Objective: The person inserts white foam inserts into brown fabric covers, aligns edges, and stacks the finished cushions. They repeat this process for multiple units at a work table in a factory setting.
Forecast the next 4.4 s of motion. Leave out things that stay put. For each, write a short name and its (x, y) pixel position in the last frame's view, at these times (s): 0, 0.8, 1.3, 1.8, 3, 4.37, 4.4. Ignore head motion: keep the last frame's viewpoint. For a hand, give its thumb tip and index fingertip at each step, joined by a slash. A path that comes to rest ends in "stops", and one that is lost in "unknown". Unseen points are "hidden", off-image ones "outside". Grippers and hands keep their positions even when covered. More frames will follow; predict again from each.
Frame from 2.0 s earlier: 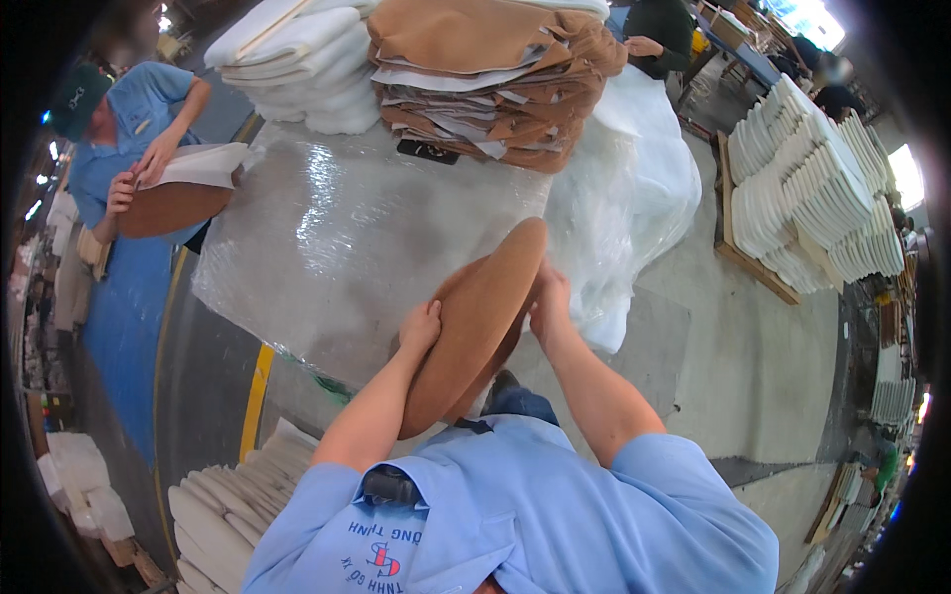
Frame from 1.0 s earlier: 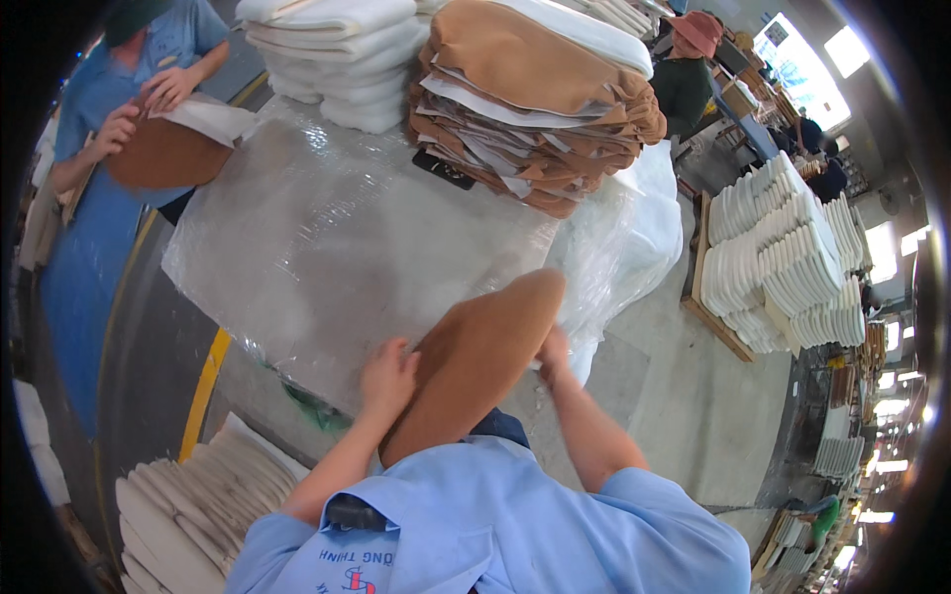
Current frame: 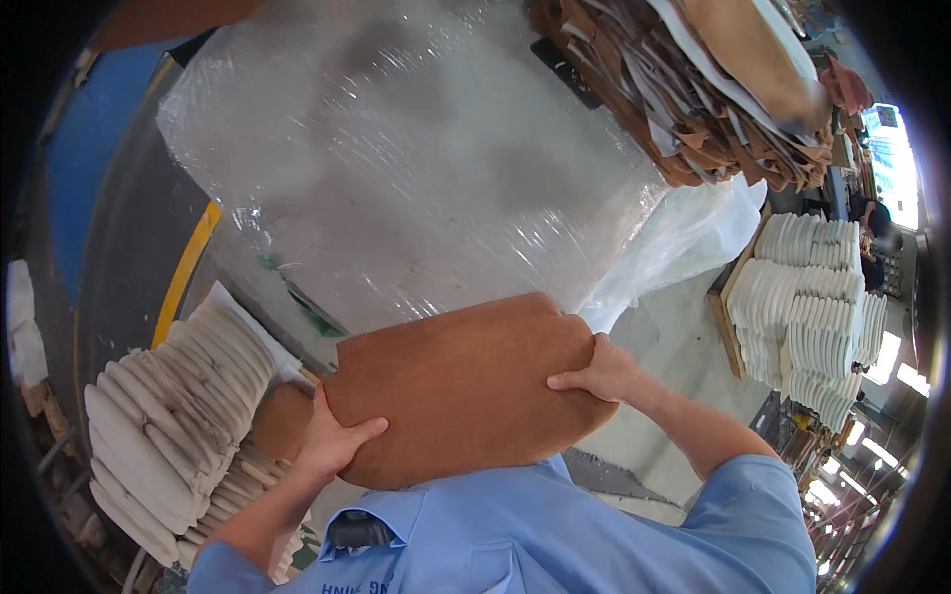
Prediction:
brown fabric-covered cushion: (464, 389) (467, 377) (453, 374) (458, 369) (462, 379) (460, 371) (456, 358)
left hand: (382, 422)/(341, 379) (343, 342)/(348, 355) (372, 326)/(352, 326) (382, 313)/(367, 318) (441, 373)/(436, 335) (331, 339)/(324, 331) (318, 345)/(318, 332)
right hand: (550, 384)/(597, 343) (557, 310)/(577, 308) (511, 312)/(512, 291) (518, 276)/(521, 288) (488, 371)/(475, 337) (577, 309)/(573, 318) (599, 315)/(584, 316)

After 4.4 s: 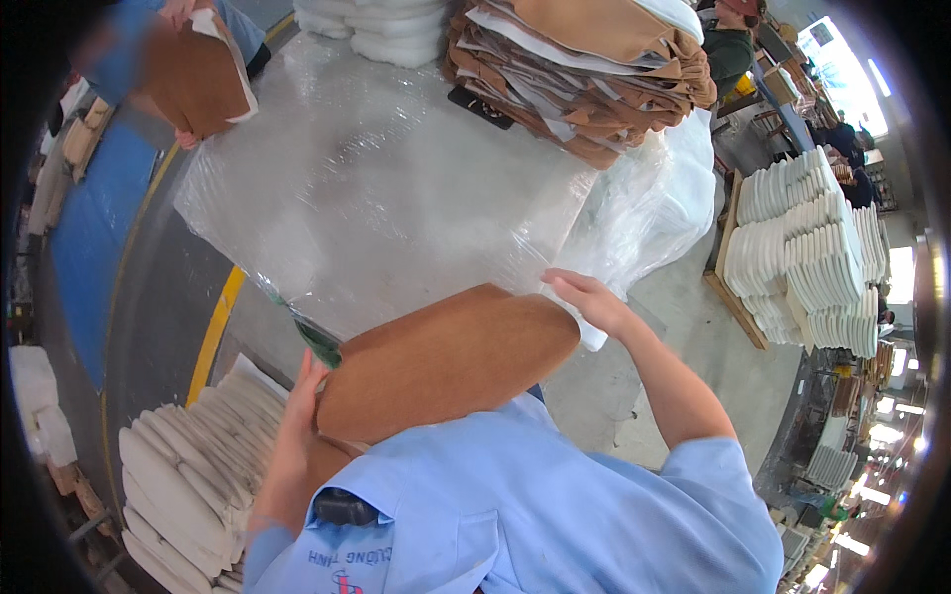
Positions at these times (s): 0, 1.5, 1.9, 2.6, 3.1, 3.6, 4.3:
brown fabric-covered cushion: (446, 362) (514, 251) (457, 312) (460, 336) (464, 336) (458, 337) (455, 331)
left hand: (324, 359)/(326, 358) (436, 217)/(438, 222) (442, 272)/(437, 274) (425, 292)/(417, 298) (422, 293)/(414, 299) (388, 323)/(377, 336) (330, 393)/(362, 393)
right hand: (549, 287)/(544, 297) (547, 277)/(548, 253) (471, 369)/(479, 342) (495, 270)/(498, 266) (482, 242)/(489, 251) (487, 255)/(491, 252) (559, 237)/(531, 270)

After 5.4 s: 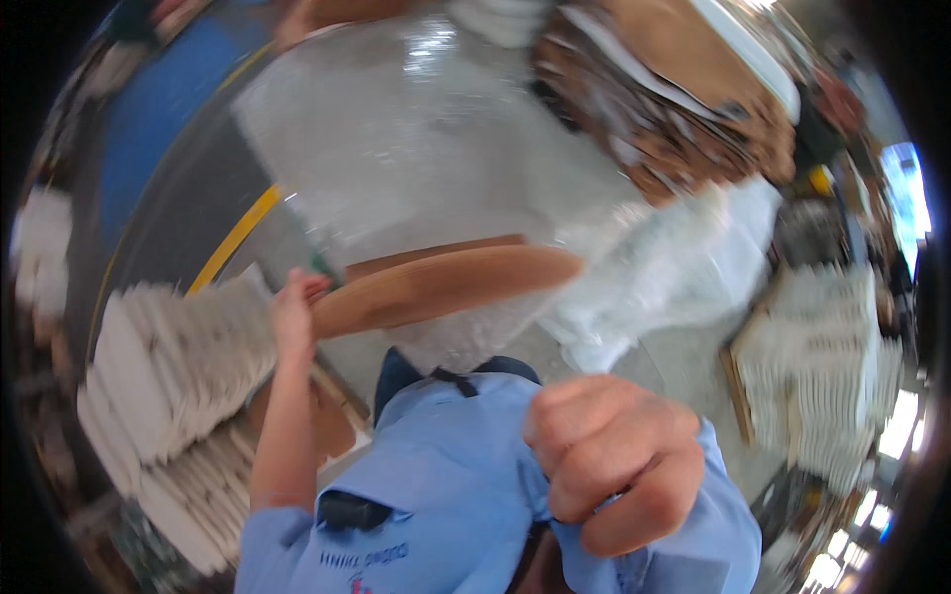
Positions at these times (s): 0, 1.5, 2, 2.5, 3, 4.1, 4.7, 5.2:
brown fabric-covered cushion: (443, 285) (437, 291) (433, 291) (427, 290) (430, 291) (453, 329) (438, 323) (446, 275)
left hand: (292, 267)/(320, 278) (286, 278)/(307, 286) (282, 283)/(304, 290) (282, 282)/(307, 287) (280, 281)/(304, 288) (368, 338)/(364, 339) (342, 295)/(347, 292) (307, 164)/(341, 161)
right hand: (630, 561)/(596, 540) (749, 542)/(615, 529) (785, 520)/(656, 514) (771, 513)/(644, 508) (769, 512)/(630, 502) (524, 295)/(539, 292) (533, 262)/(536, 274) (628, 284)/(573, 286)

